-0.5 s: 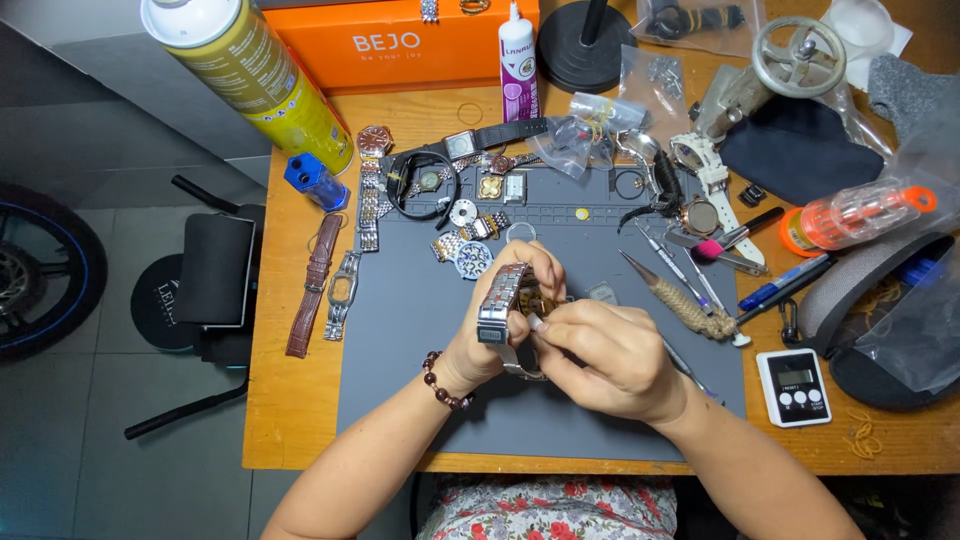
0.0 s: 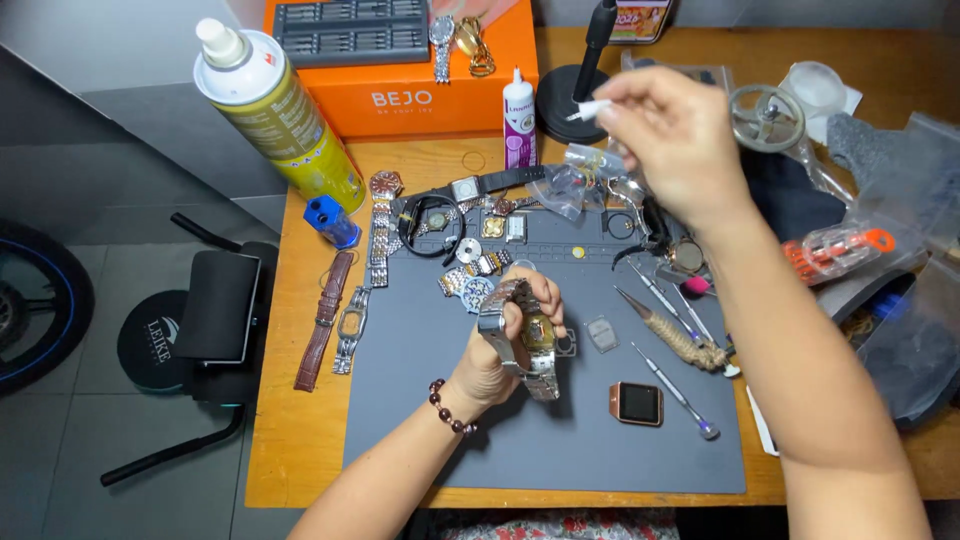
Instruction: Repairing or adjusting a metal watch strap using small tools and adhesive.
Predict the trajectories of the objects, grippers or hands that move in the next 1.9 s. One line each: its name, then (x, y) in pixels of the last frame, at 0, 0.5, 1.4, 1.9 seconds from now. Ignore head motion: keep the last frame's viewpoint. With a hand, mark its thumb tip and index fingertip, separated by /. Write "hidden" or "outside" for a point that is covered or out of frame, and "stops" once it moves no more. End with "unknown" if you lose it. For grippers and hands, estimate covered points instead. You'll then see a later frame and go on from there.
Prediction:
small white glue cap with pin: (588, 110) (513, 48) (511, 52) hidden
right hand: (604, 117)/(597, 99) (501, 32)/(517, 39) (516, 25)/(524, 41) (512, 45)/(522, 47)

